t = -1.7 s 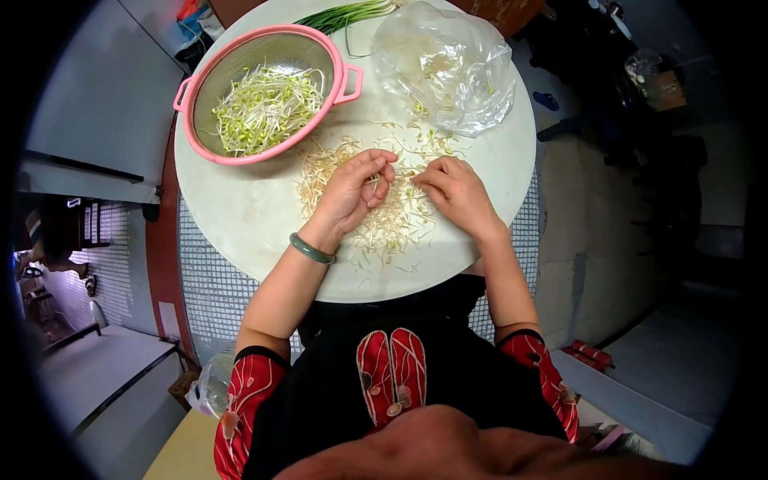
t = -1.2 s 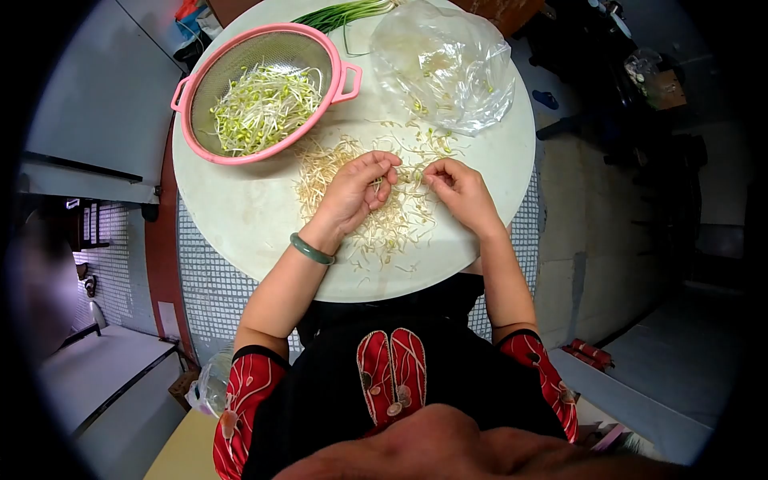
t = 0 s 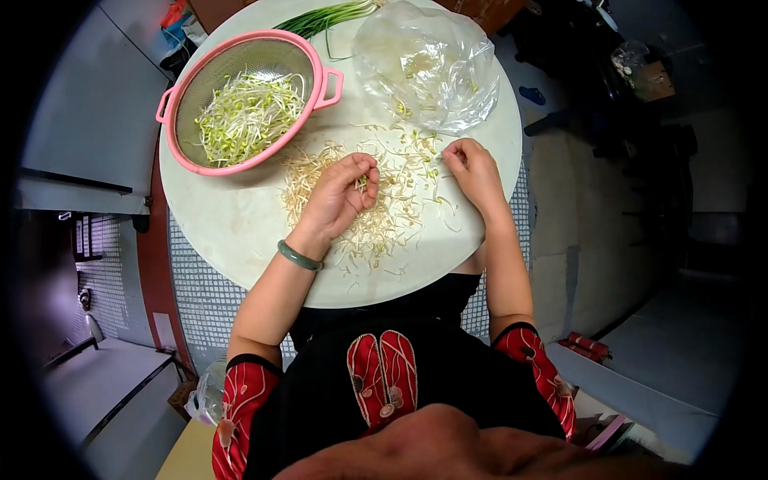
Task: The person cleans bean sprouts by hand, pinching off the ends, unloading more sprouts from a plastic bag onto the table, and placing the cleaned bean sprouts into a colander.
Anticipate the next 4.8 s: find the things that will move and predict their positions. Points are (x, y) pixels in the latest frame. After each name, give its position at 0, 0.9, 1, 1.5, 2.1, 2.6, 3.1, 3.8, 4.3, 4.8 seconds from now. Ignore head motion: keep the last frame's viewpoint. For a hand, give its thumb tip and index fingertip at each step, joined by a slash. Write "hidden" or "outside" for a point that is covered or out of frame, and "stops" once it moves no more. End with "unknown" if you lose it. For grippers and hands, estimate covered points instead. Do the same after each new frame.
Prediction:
handful of trimmed bean sprouts: (361, 182) (362, 188) (362, 188) (366, 196) (367, 186) (363, 183) (372, 193) (369, 191) (376, 195) (351, 183)
left hand: (364, 162)/(373, 163) (369, 165)/(379, 165) (369, 166)/(380, 167) (382, 174)/(387, 176) (368, 167)/(374, 169) (359, 162)/(372, 166) (382, 171)/(389, 167) (392, 189)/(396, 190) (381, 177)/(389, 180) (354, 160)/(369, 163)
right hand: (446, 154)/(450, 152) (432, 157)/(441, 155) (435, 157)/(442, 156) (398, 184)/(401, 177) (389, 207)/(395, 202) (438, 139)/(436, 132) (403, 179)/(404, 178) (395, 180)/(394, 179) (401, 203)/(406, 196) (434, 178)/(437, 175)

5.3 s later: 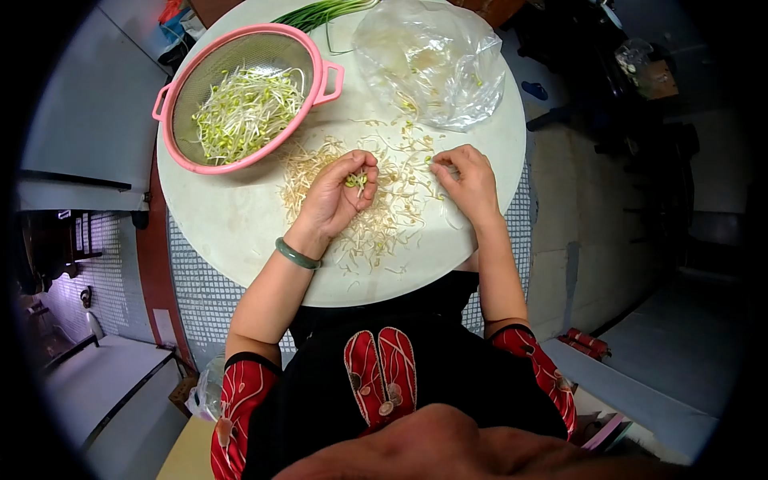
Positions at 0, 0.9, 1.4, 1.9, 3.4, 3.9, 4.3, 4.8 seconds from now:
handful of trimmed bean sprouts: (356, 181) (359, 181) (361, 181) (370, 189) (364, 190) (357, 174) (354, 176) (351, 178)
left hand: (357, 157)/(370, 163) (385, 172)/(387, 172) (386, 173)/(387, 174) (394, 180)/(396, 184) (378, 165)/(385, 169) (381, 166)/(381, 168) (374, 162)/(376, 167) (342, 151)/(347, 167)
right hand: (436, 169)/(440, 160) (411, 180)/(413, 173) (401, 184)/(404, 177) (406, 192)/(408, 189) (441, 177)/(444, 172) (400, 187)/(404, 180) (417, 182)/(415, 175) (441, 185)/(442, 178)

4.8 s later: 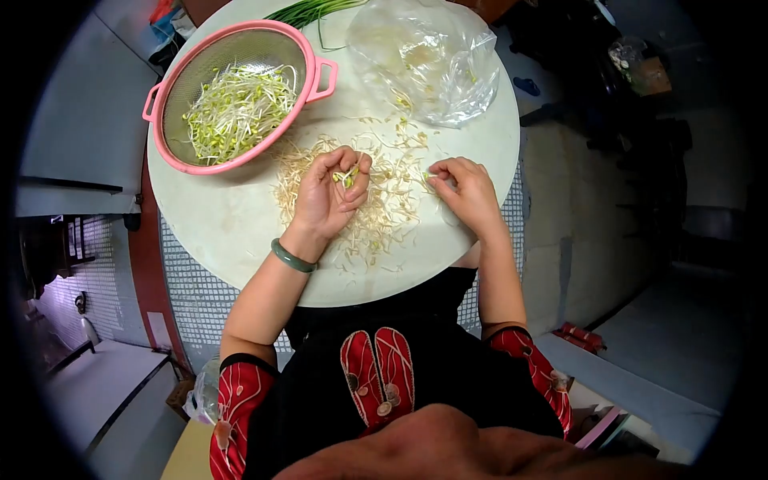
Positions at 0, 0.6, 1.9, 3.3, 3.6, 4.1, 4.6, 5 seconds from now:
handful of trimmed bean sprouts: (346, 176) (355, 183) (347, 179) (364, 181) (362, 194) (365, 193) (362, 192) (265, 159)
left hand: (337, 149)/(341, 165) (356, 156)/(365, 168) (348, 155)/(362, 160) (388, 175)/(389, 172) (377, 166)/(380, 167) (377, 164)/(381, 170) (368, 168)/(371, 172) (262, 133)/(269, 138)
right hand: (436, 182)/(437, 175) (437, 178)/(440, 168) (442, 196)/(446, 192) (396, 182)/(394, 165) (394, 182)/(395, 169) (409, 177)/(411, 164) (389, 187)/(389, 175) (444, 193)/(438, 182)

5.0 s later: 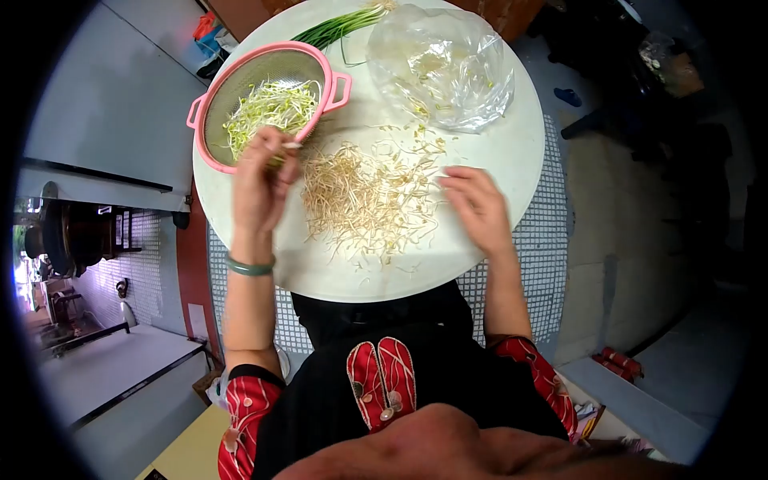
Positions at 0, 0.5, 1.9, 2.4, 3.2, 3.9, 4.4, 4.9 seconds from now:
small bunch of bean sprouts: hidden hidden hidden hidden (404, 178) (453, 172) (448, 180) (444, 169)
left hand: (273, 136)/(280, 140) (259, 117)/(258, 107) (416, 135)/(410, 131) (389, 140)/(387, 141) (393, 188)/(398, 166) (400, 179)/(398, 169) (405, 178)/(403, 171) (405, 167)/(406, 170)
right hand: (450, 192)/(444, 181) (482, 219)/(473, 221) (457, 215)/(452, 224) (555, 218)/(546, 221) (409, 182)/(408, 173) (461, 168)/(450, 162) (451, 170)/(446, 174) (427, 173)/(429, 162)

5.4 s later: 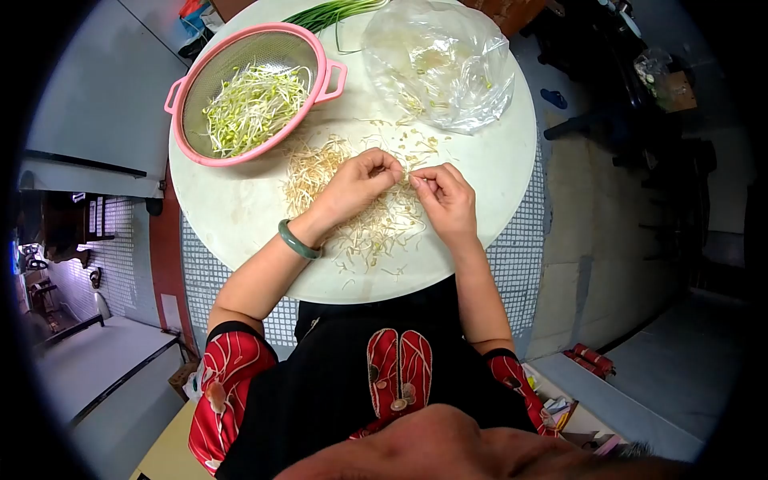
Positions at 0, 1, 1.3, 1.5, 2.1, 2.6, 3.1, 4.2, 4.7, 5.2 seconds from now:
small bunch of bean sprouts: (410, 176) (409, 179) (406, 177) (402, 178) (405, 180) (443, 162) hidden hidden hidden hidden
single bean sprout: hidden hidden hidden hidden hidden hidden hidden hidden (401, 128) (366, 152)
left hand: (399, 177)/(399, 176) (393, 167)/(390, 171) (397, 171)/(394, 172) (394, 174)/(394, 171) (380, 169)/(379, 165) (366, 158)/(367, 154) (344, 141)/(351, 130) (340, 136)/(351, 125) (352, 136)/(354, 129) (358, 137)/(360, 131)
right hand: (415, 182)/(416, 175) (414, 184)/(412, 183) (409, 186)/(409, 185) (406, 187)/(406, 187) (409, 185)/(405, 186) (423, 158)/(431, 161) (240, 31)/(238, 42) (402, 158)/(392, 146) (410, 116)/(405, 111) (370, 142)/(367, 146)

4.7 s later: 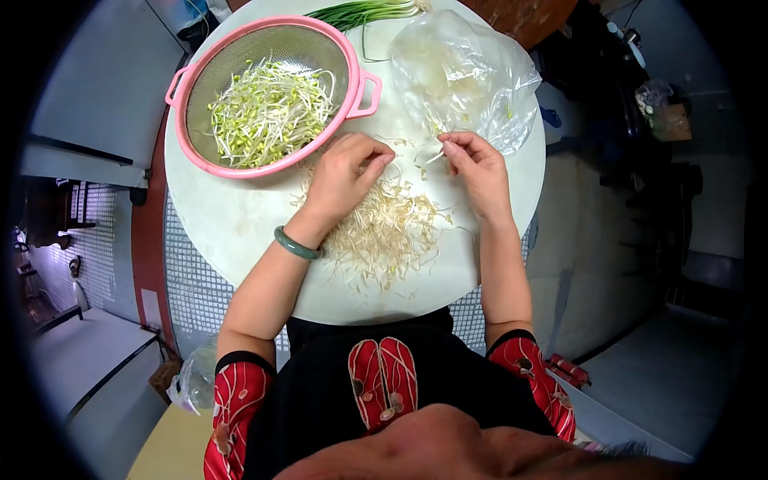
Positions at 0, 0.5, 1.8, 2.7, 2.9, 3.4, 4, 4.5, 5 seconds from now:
clear plastic bag: (466, 80) (466, 80) (458, 83) (475, 101) (463, 103) (474, 81) (427, 106) (496, 123) (465, 156)
single bean sprout: (433, 157) (397, 178) hidden hidden hidden hidden hidden hidden hidden
left hand: (382, 159)/(384, 152) (392, 164)/(394, 157) (391, 173)/(389, 166) (423, 139)/(402, 88) (394, 117)/(400, 108) (373, 67)/(382, 51) (414, 16)/(391, 7) (450, 29)/(445, 15) (436, 68)/(431, 63)
right hand: (445, 146)/(438, 140) (400, 168)/(395, 170) (492, 83)/(483, 82) (402, 142)/(391, 130) (448, 126)/(433, 112) (500, 87)/(526, 49) (486, 62)/(484, 63) (566, 121)/(564, 109) (538, 158)/(537, 149)

